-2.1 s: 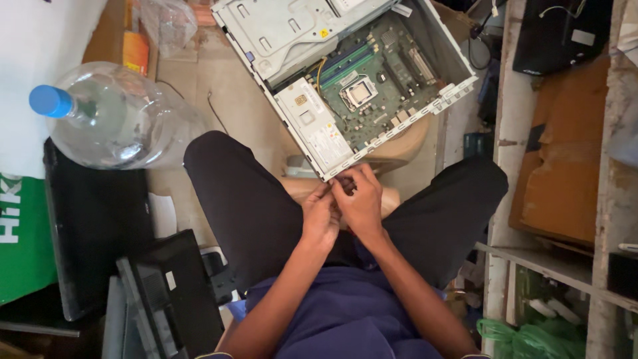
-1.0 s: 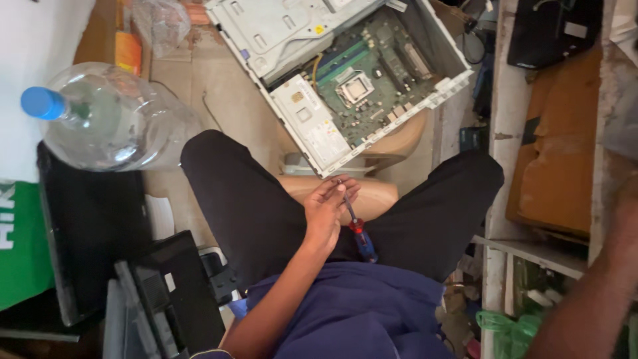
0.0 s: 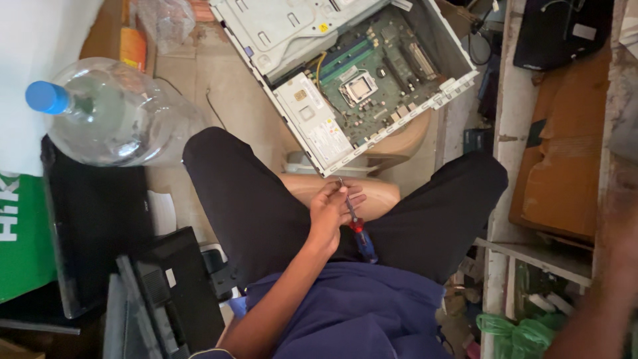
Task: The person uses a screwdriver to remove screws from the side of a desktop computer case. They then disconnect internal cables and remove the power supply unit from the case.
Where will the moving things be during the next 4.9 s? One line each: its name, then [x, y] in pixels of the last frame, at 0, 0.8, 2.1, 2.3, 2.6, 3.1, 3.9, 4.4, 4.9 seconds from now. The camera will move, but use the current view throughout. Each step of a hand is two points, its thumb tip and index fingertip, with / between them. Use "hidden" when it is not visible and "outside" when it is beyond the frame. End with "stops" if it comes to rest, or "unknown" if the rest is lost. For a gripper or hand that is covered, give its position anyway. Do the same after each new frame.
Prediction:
screwdriver with blue and red handle: [358, 227] [364, 217] [366, 215] [370, 213] [370, 211] [373, 214] [384, 216] stops
left hand: [344, 189]/[350, 186] [343, 182]/[346, 179] [343, 183]/[346, 178] [342, 185]/[346, 179] [299, 172]/[314, 168] [317, 156]/[320, 152] [322, 146]/[333, 151] stops
right hand: [612, 211]/[617, 202] [369, 240]/[375, 227] [373, 237]/[377, 224] [377, 232]/[381, 219] [378, 231]/[382, 219] [380, 230]/[384, 218] [399, 226]/[386, 217] [397, 229]/[386, 222] [391, 235]/[392, 223]

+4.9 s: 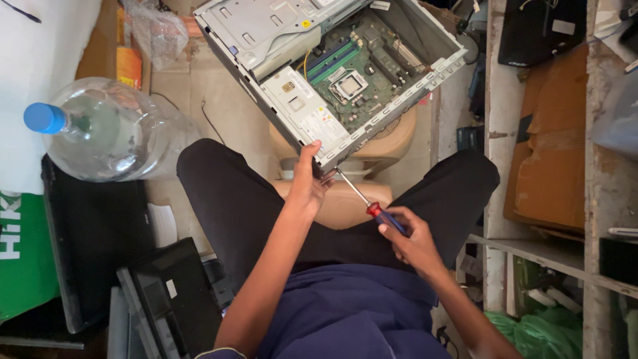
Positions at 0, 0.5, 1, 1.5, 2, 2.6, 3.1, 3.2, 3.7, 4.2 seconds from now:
right hand: [384, 227]/[384, 216] [381, 230]/[385, 215] [392, 229]/[388, 218] [391, 228]/[381, 223] [402, 220]/[383, 221] [404, 222]/[385, 220] [390, 229]/[391, 214] [398, 222]/[388, 216] [390, 231]/[391, 214] [383, 237]/[389, 217]

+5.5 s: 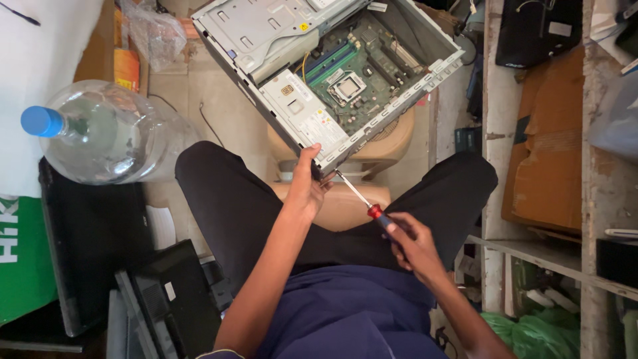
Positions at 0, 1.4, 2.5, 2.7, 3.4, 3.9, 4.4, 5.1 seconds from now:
left hand: [314, 147]/[325, 150] [314, 148]/[325, 151] [314, 148]/[325, 151] [312, 147]/[324, 151] [312, 148]/[322, 150] [312, 155]/[319, 156] [311, 159]/[319, 161] [353, 190]/[353, 195]
right hand: [392, 228]/[386, 221] [391, 227]/[381, 228] [401, 221]/[383, 222] [385, 234]/[390, 217] [379, 237]/[388, 213] [387, 222]/[373, 224] [371, 231]/[378, 216] [364, 229]/[375, 210]

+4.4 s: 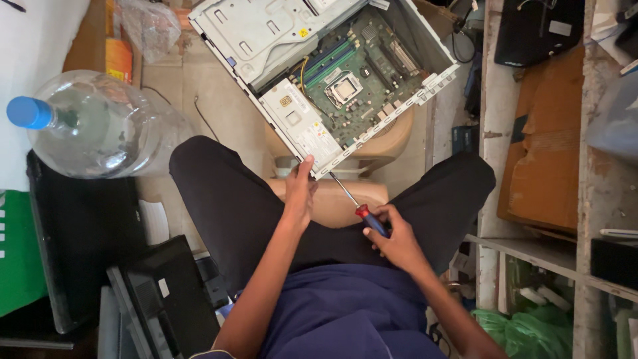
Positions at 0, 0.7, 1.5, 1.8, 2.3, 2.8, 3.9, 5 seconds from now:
screwdriver with blue and red handle: [363, 211] [360, 211] [359, 213] [358, 214] [356, 215] [354, 215] [414, 159] [369, 167]
open desktop computer case: [323, 62] [323, 61] [323, 61] [323, 61] [323, 61] [323, 61] [323, 61] [329, 47]
beige plastic stool: [362, 149] [362, 149] [362, 149] [362, 149] [362, 149] [362, 149] [363, 147] [361, 124]
left hand: [309, 158]/[316, 160] [351, 190]/[350, 194] [345, 188]/[347, 190] [341, 188]/[340, 188] [339, 189]/[338, 189] [335, 195]/[327, 179] [280, 138]/[267, 135] [267, 104]/[256, 101]
right hand: [368, 232]/[375, 217] [361, 230]/[372, 211] [363, 225]/[364, 214] [363, 230]/[367, 218] [360, 232]/[367, 217] [361, 231]/[365, 216] [399, 157]/[403, 146] [373, 176]/[375, 167]

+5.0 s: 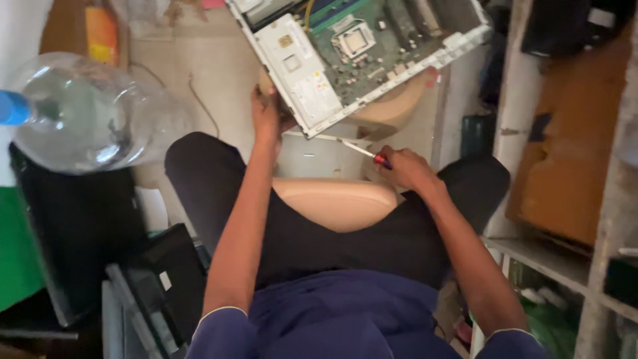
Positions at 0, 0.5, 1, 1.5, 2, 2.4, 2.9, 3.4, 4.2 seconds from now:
screwdriver with blue and red handle: [379, 160] [345, 152] [335, 160] hidden hidden hidden hidden hidden [364, 152]
left hand: [272, 87]/[260, 83] [236, 125]/[224, 105] [264, 88]/[259, 84] [270, 84]/[274, 95] [279, 90]/[279, 97] [279, 91]/[281, 99] [277, 91]/[279, 101] [278, 91]/[279, 100] [274, 100]/[274, 101]
right hand: [383, 170]/[386, 159] [348, 159]/[354, 153] [336, 148]/[332, 133] [344, 130]/[345, 117] [340, 129]/[343, 116] [332, 133]/[335, 121] [332, 129]/[335, 119] [346, 132]/[349, 123] [380, 161]/[375, 149]

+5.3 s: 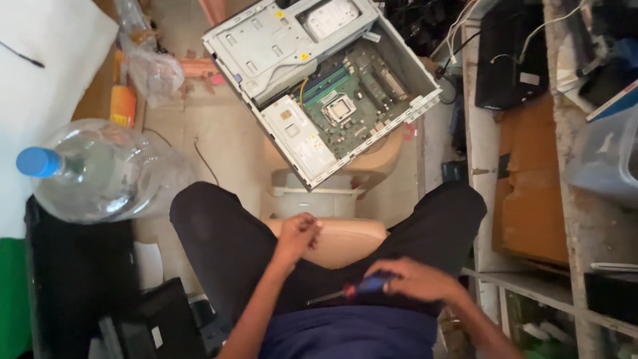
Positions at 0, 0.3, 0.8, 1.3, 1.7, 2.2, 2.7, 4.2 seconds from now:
screwdriver with blue and red handle: [352, 290] [351, 298] [349, 286] [365, 275] [363, 275] [361, 271] [235, 199] [244, 172]
open desktop computer case: [322, 85] [322, 85] [322, 85] [322, 85] [322, 85] [322, 85] [322, 85] [315, 103]
beige plastic stool: [349, 168] [349, 168] [349, 168] [349, 168] [349, 168] [349, 168] [349, 168] [350, 185]
left hand: [321, 225]/[319, 228] [362, 265]/[366, 266] [358, 256]/[355, 252] [365, 266]/[364, 262] [366, 266]/[364, 263] [373, 279]/[367, 263] [243, 175]/[240, 179] [249, 155]/[252, 160]
right hand: [391, 291]/[373, 280] [365, 279]/[368, 274] [362, 264]/[361, 256] [573, 195]/[583, 196] [580, 224]/[590, 227] [558, 234]/[575, 236] [406, 155]/[404, 155] [397, 154]/[389, 164]

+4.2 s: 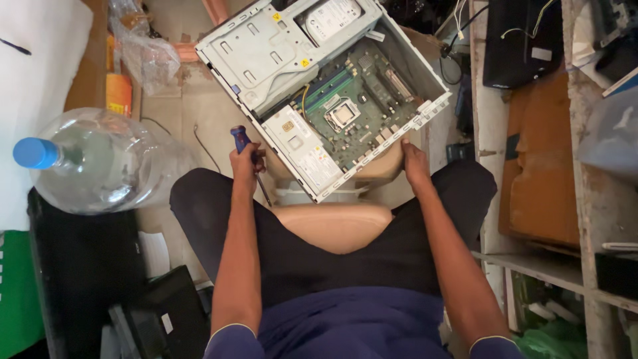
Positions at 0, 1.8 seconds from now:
left hand: [255, 145]/[258, 149] [297, 183]/[289, 177]

